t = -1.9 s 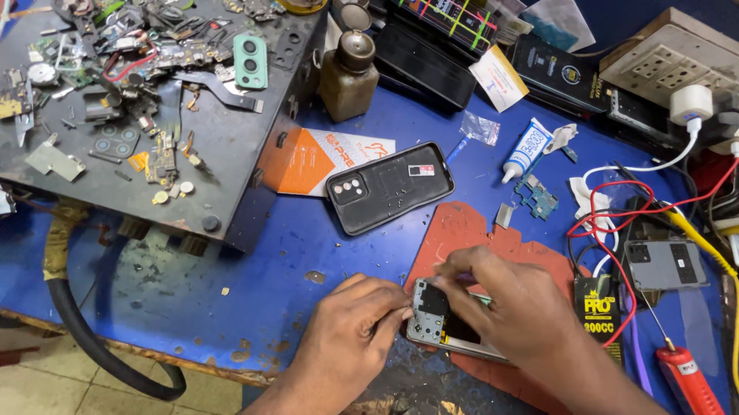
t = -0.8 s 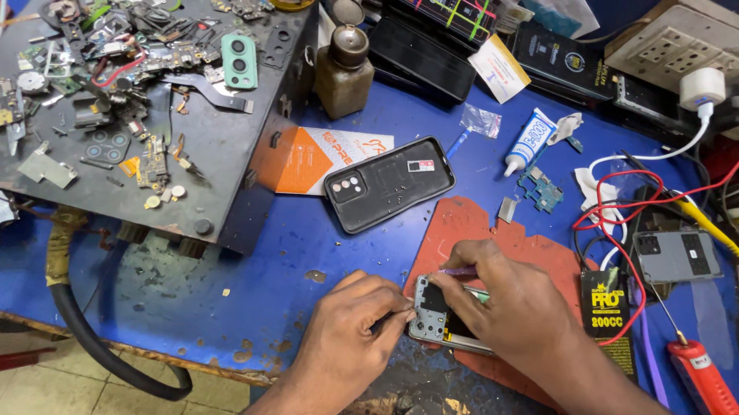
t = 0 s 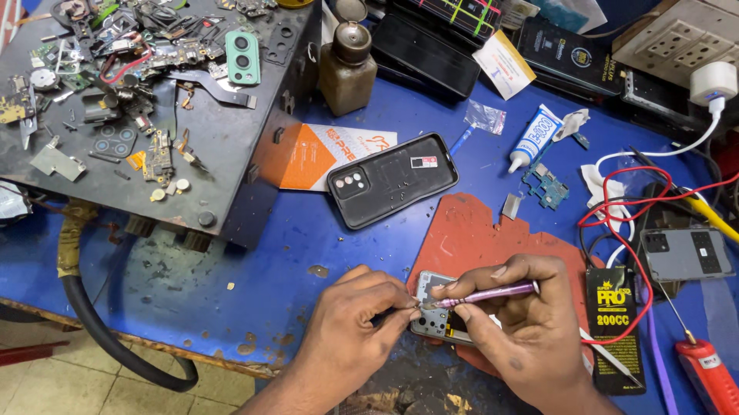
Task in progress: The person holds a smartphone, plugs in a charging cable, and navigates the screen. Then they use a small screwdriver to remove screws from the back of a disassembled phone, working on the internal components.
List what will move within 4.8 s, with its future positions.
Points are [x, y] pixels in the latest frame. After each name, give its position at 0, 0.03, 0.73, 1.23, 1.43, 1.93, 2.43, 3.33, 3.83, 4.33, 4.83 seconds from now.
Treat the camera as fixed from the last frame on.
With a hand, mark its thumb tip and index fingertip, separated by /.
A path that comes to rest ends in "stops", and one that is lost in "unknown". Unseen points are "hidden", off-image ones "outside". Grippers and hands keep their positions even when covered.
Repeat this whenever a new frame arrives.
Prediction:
purple precision screwdriver: [483, 295] [482, 295] [479, 300] [478, 296] [475, 295] [472, 300] [470, 305] [467, 303] hidden hidden hidden
right hand: [467, 313]/[496, 277] [467, 313]/[495, 277] [464, 311]/[505, 281] [464, 308]/[498, 279] [460, 307]/[494, 277] [455, 310]/[490, 283] [453, 311]/[491, 287] [451, 318]/[459, 296] [447, 317]/[454, 289] [444, 320]/[454, 299] [440, 323]/[451, 301]

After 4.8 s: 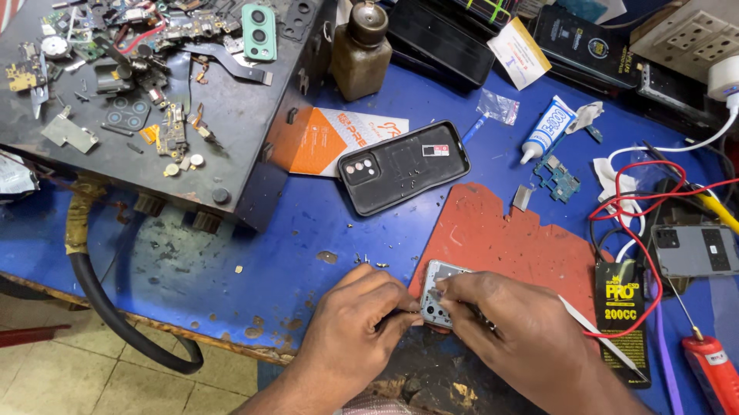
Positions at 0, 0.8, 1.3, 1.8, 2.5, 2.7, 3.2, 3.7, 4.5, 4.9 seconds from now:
purple precision screwdriver: hidden [481, 313] [478, 316] [482, 318] [520, 323] [505, 338] [501, 336] [507, 328] [493, 332] [492, 335]
left hand: [416, 319]/[406, 307] [416, 322]/[404, 312] [419, 322]/[404, 311] [415, 322]/[407, 315] [420, 317]/[405, 310] [421, 313]/[401, 314] [415, 307]/[394, 315] [412, 322]/[415, 313] [424, 330]/[420, 320] [429, 338]/[416, 326]
right hand: [448, 312]/[460, 290] [466, 328]/[498, 298] [462, 327]/[501, 301] [467, 328]/[508, 302] [497, 335]/[537, 312] [487, 346]/[513, 329] [477, 344]/[491, 335] [476, 353]/[484, 339] [471, 341]/[480, 315] [471, 341]/[488, 318]

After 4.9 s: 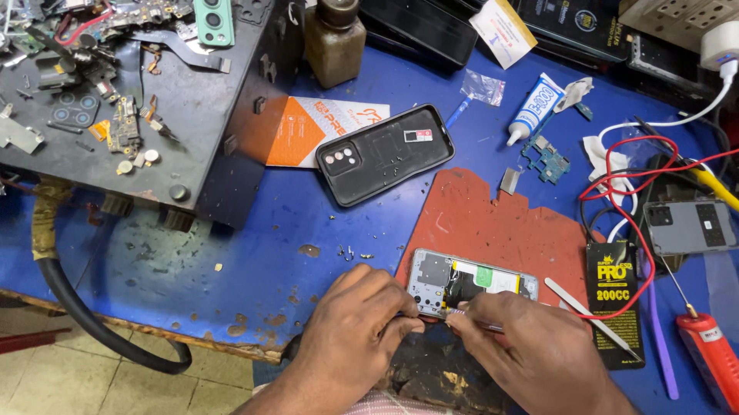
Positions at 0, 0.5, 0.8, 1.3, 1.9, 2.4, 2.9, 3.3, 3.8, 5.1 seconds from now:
purple precision screwdriver: [483, 322] [478, 323] [469, 328] [486, 324] [487, 314] [486, 315] [471, 321] [450, 306] [451, 311] [449, 136]
left hand: [418, 328]/[405, 316] [414, 327]/[402, 318] [407, 323]/[400, 315] [425, 342]/[416, 298] [406, 320]/[414, 272] [405, 320]/[414, 270] [403, 321]/[413, 268] [404, 318]/[413, 267] [405, 319]/[413, 268] [413, 307]/[407, 265]
right hand: [462, 329]/[477, 305] [462, 330]/[490, 310] [446, 332]/[479, 320] [464, 330]/[502, 306] [461, 338]/[474, 325] [462, 341]/[475, 325] [452, 332]/[459, 306] [452, 336]/[456, 311] [441, 332]/[449, 309] [438, 149]/[460, 117]

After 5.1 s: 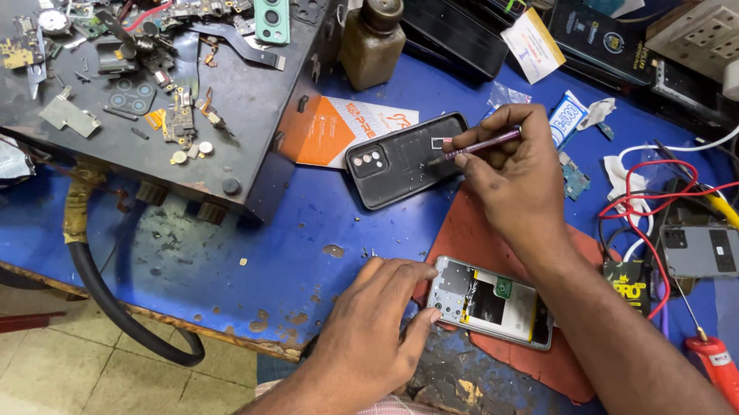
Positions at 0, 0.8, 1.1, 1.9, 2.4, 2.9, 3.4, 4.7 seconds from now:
purple precision screwdriver: [476, 146] [498, 269] [496, 273] [500, 278] [528, 294] [492, 319] [459, 309] hidden
left hand: [434, 314]/[430, 272] [435, 309]/[429, 282] [429, 306]/[425, 296] [426, 306]/[424, 297] [421, 295]/[417, 292] stops
right hand: [463, 158]/[488, 128] [485, 284]/[514, 243] [488, 287]/[517, 251] [488, 292]/[522, 255] [505, 308]/[558, 276] [467, 328]/[486, 325] [466, 328]/[469, 313] [447, 320]/[462, 300]

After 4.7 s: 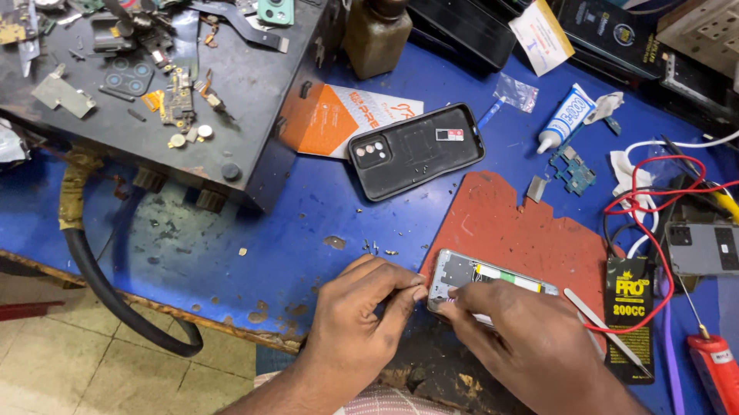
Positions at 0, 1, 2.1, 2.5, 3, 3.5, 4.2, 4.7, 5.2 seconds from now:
purple precision screwdriver: hidden [503, 287] [509, 299] [536, 301] [503, 309] [466, 307] hidden hidden [521, 287]
left hand: [419, 289]/[415, 284] [426, 304]/[422, 297] [424, 304]/[423, 297] [422, 298]/[422, 291] [421, 296]/[420, 292] [422, 298]/[420, 293] [424, 298]/[422, 291] [421, 299]/[421, 290] [426, 305]/[421, 297]
right hand: [449, 314]/[464, 294] [488, 301]/[532, 265] [487, 309]/[539, 284] [509, 311]/[574, 282] [475, 313]/[512, 297] [475, 333]/[477, 317] [469, 328]/[457, 298] [461, 321]/[452, 291] [496, 305]/[535, 263]

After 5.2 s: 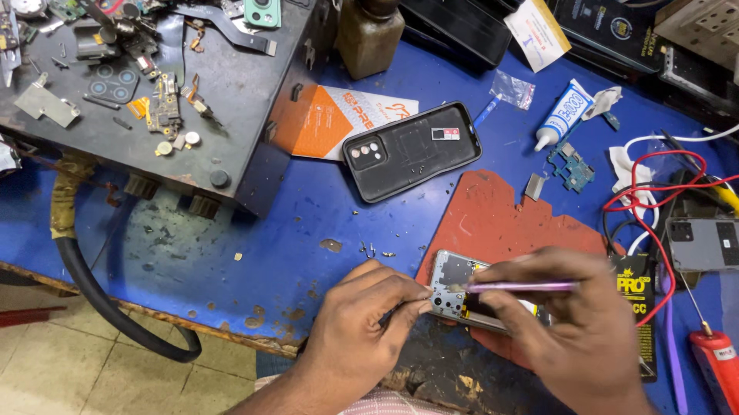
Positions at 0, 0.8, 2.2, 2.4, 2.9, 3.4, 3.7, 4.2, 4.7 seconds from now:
purple precision screwdriver: [520, 287] [501, 305] [503, 312] [502, 310] [507, 312] [509, 313] [509, 313] [491, 323] [473, 314]
left hand: [424, 307]/[419, 299] [425, 312]/[423, 303] [424, 313]/[420, 304] [424, 312]/[422, 303] [426, 313]/[425, 304] [427, 311]/[424, 302] [420, 298]/[417, 291] [420, 299]/[420, 292] [411, 291]/[416, 283]
right hand: [495, 306]/[533, 262] [483, 318]/[527, 291] [480, 326]/[528, 299] [483, 322]/[531, 296] [485, 324]/[536, 301] [487, 324]/[545, 301] [479, 324]/[514, 300] [461, 327]/[481, 320] [459, 323]/[461, 308]

